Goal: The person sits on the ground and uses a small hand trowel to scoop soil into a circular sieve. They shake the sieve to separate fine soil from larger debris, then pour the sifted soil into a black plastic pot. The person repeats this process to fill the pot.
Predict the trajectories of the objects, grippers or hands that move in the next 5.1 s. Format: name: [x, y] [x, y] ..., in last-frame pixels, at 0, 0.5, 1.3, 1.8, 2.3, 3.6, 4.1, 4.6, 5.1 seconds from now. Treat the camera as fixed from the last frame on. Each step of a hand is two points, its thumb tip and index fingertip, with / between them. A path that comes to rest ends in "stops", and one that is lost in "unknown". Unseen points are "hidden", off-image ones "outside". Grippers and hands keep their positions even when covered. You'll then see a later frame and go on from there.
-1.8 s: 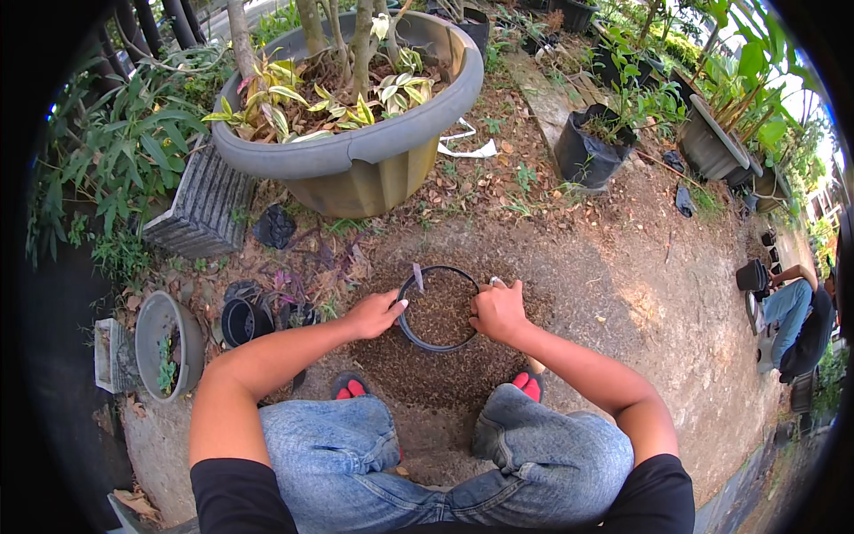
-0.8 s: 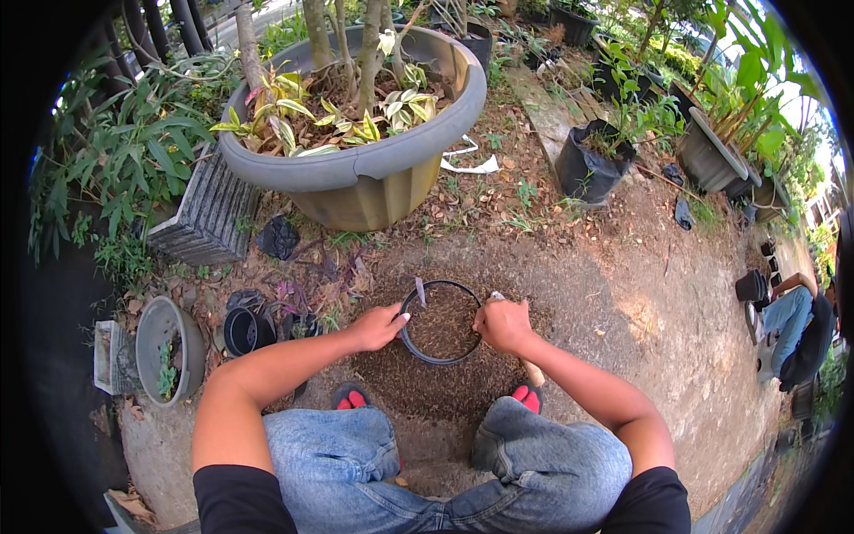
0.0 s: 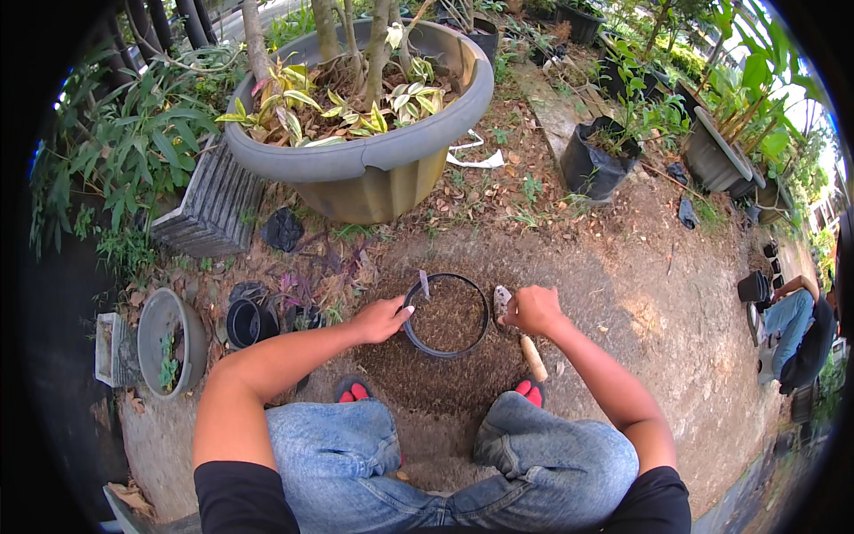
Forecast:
small black pot with soil and purple cutting: [446, 315] [445, 315] [446, 314] [446, 314] [446, 314] [446, 314] [450, 339] [446, 321] [460, 305]
left hand: [413, 310]/[406, 311] [416, 324]/[404, 317] [394, 351]/[389, 334] [398, 340]/[396, 319] [385, 356]/[382, 340] [410, 373]/[410, 348] [410, 342]/[414, 312] [414, 331]/[415, 319] [418, 310]/[421, 310]
right hand: [504, 323]/[518, 317] [474, 333]/[475, 327] [529, 333]/[523, 328] [506, 339]/[478, 327] [493, 353]/[473, 344] [493, 313]/[519, 315] [477, 317]/[492, 320] [478, 296]/[484, 306] [499, 287]/[496, 313]

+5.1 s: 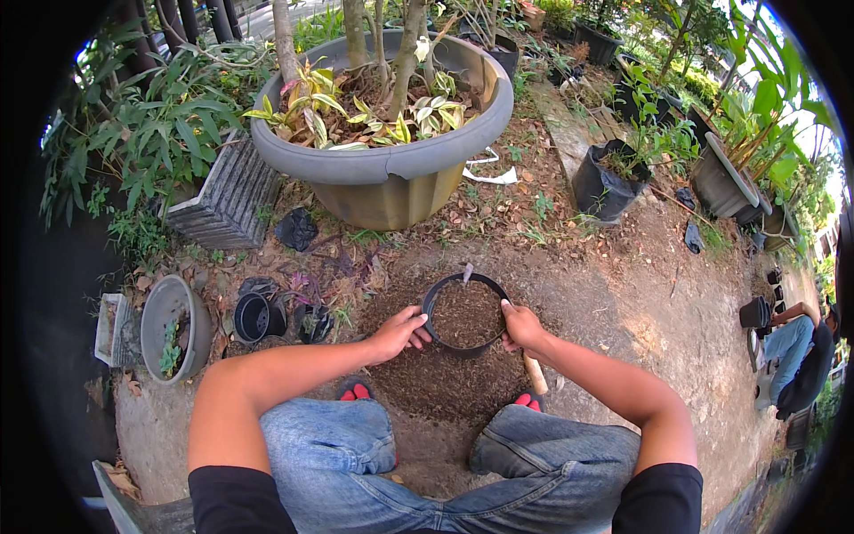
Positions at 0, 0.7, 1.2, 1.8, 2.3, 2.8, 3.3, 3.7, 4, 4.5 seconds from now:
small black pot with soil and purple cutting: [466, 314] [461, 312] [459, 329] stops
left hand: [424, 316]/[427, 317] [418, 312]/[421, 315] [423, 336]/[424, 323] stops
right hand: [504, 299]/[499, 324] [494, 310]/[493, 331] [489, 309]/[478, 299] [481, 304]/[479, 300] [495, 317]/[498, 311] [497, 336]/[499, 326] [517, 325]/[522, 321] [478, 353]/[478, 347] [471, 358]/[472, 350] [512, 336]/[515, 329]

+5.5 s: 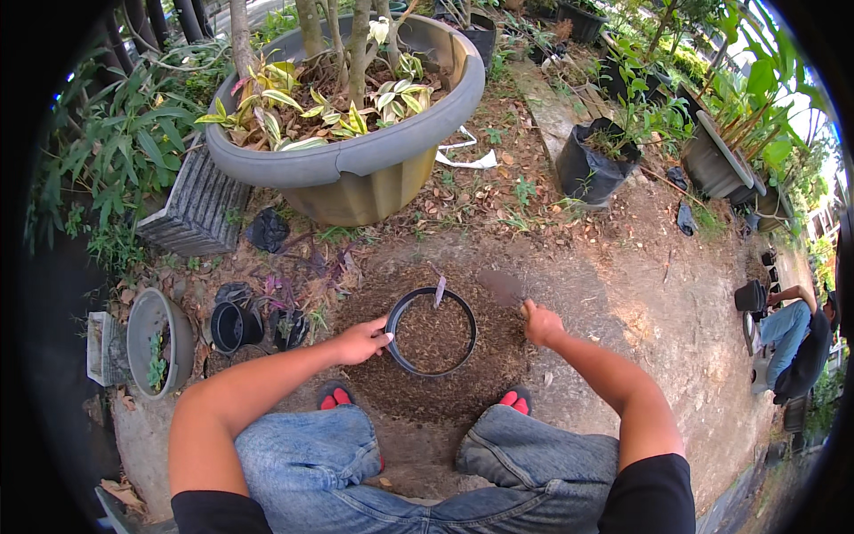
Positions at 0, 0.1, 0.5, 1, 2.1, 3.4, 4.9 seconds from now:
hand trowel with wooden handle: [514, 296] [501, 314] [508, 323] [526, 314] [511, 336] [518, 335] [472, 312]
right hand: [527, 322]/[529, 306] [510, 341]/[512, 323] [514, 347]/[514, 333] [525, 335]/[527, 318] [506, 354]/[511, 339] [506, 342]/[516, 331] [515, 307]/[516, 282]

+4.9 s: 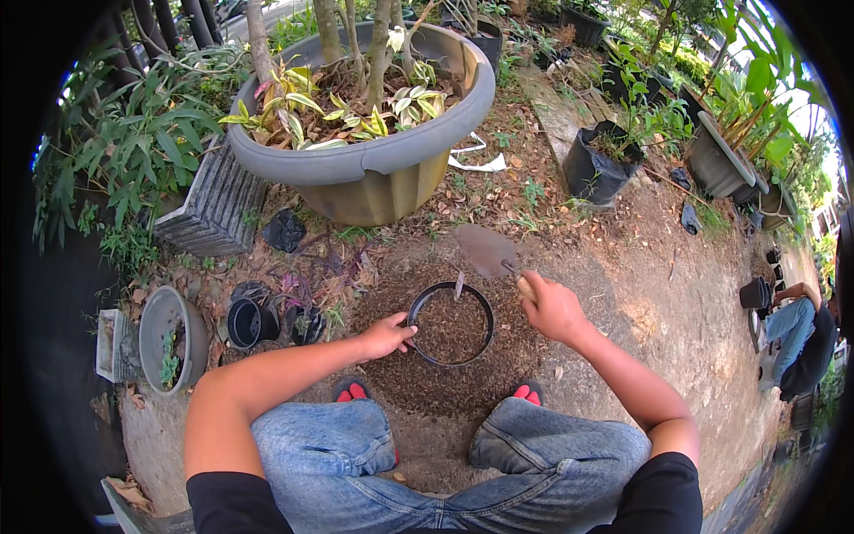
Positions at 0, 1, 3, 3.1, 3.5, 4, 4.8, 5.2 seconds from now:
hand trowel with wooden handle: [503, 264] [511, 325] [532, 311] [532, 311] [507, 330] [516, 321] [529, 293] [497, 269]
left hand: [416, 329]/[418, 320] [428, 336]/[428, 324] [419, 320]/[409, 308] [419, 322]/[409, 309] [417, 327]/[407, 314] [417, 328]/[406, 314] [418, 325]/[410, 317] [405, 308]/[411, 311]
right hand: [526, 299]/[526, 275] [512, 344]/[516, 331] [535, 331]/[541, 320] [536, 331]/[541, 321] [513, 342]/[521, 335] [523, 336]/[527, 325] [538, 309]/[542, 298] [516, 298]/[516, 280]

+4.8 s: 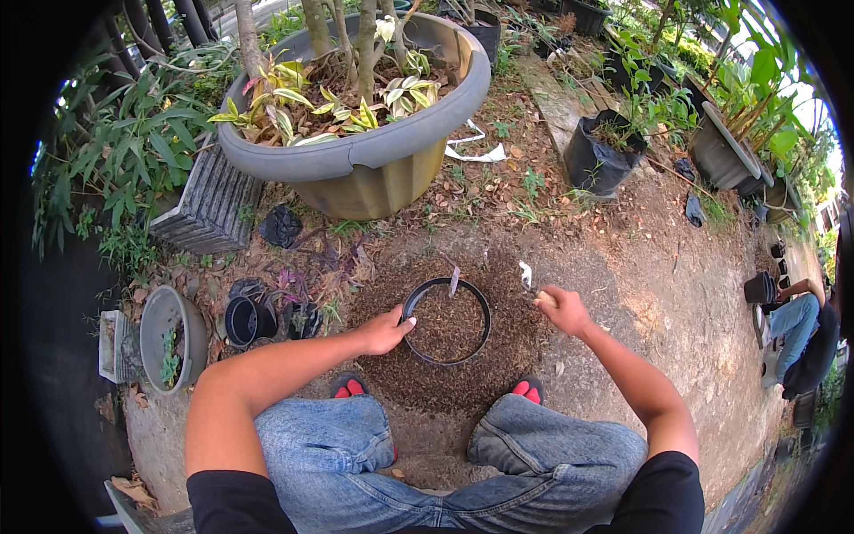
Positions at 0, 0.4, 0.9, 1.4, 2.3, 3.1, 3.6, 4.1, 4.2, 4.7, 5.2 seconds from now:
hand trowel with wooden handle: [528, 287] [493, 270] [497, 260] [510, 322] [520, 318] [502, 290] [518, 278] [510, 356] stops
left hand: [414, 320]/[407, 312] [400, 304]/[408, 306] [410, 320]/[402, 300] [406, 320]/[408, 313] [407, 319]/[410, 311] [407, 313]/[407, 314] [422, 336]/[438, 300] [404, 307]/[399, 293] [407, 310]/[402, 299] [409, 312]/[407, 317] [415, 309]/[418, 305]
right hand: [538, 303]/[542, 292] [514, 294]/[514, 274] [528, 284]/[532, 264] [514, 334]/[521, 323] [521, 328]/[526, 316] [515, 302]/[513, 280] [530, 297]/[535, 282] [490, 308]/[494, 307] [486, 306]/[491, 307] [508, 300]/[511, 309] [496, 299]/[493, 326]

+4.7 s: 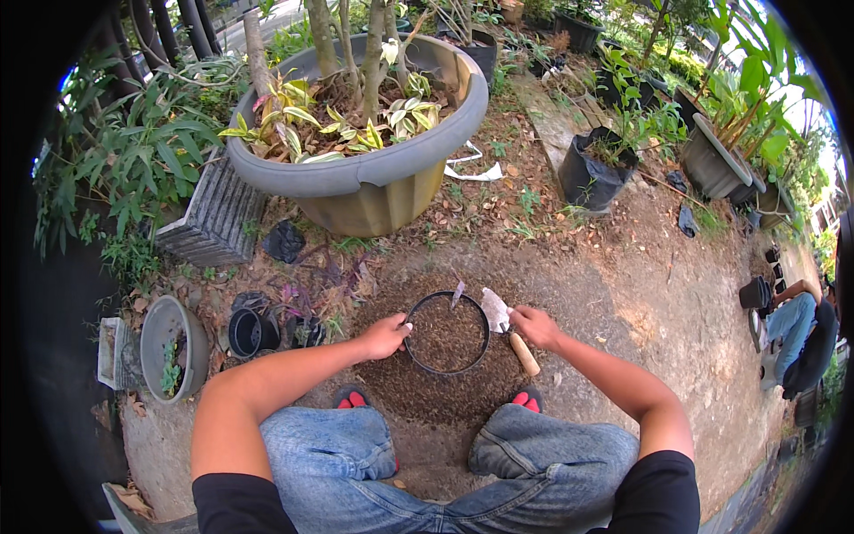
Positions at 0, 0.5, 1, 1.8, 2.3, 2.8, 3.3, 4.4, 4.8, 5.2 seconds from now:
small black pot with soil and purple cutting: [447, 332] [458, 322] [476, 313] [480, 302] [477, 292] [463, 317] [456, 319] [468, 297] [461, 314] [450, 334]
left hand: [411, 326]/[408, 331] [416, 322]/[419, 320] [406, 314]/[404, 310] [410, 316]/[409, 316] [408, 312]/[408, 314] [415, 305]/[417, 312] [429, 293]/[427, 299] [441, 308]/[430, 302] [427, 322]/[426, 321] [414, 336]/[411, 332]
right hand: [505, 314]/[508, 322] [494, 313]/[491, 338] [507, 309]/[509, 333] [510, 306]/[518, 328] [507, 304]/[510, 323] [493, 309]/[504, 336] [489, 307]/[481, 327] [506, 298]/[497, 306] [495, 323]/[488, 326] [476, 313]/[482, 305]

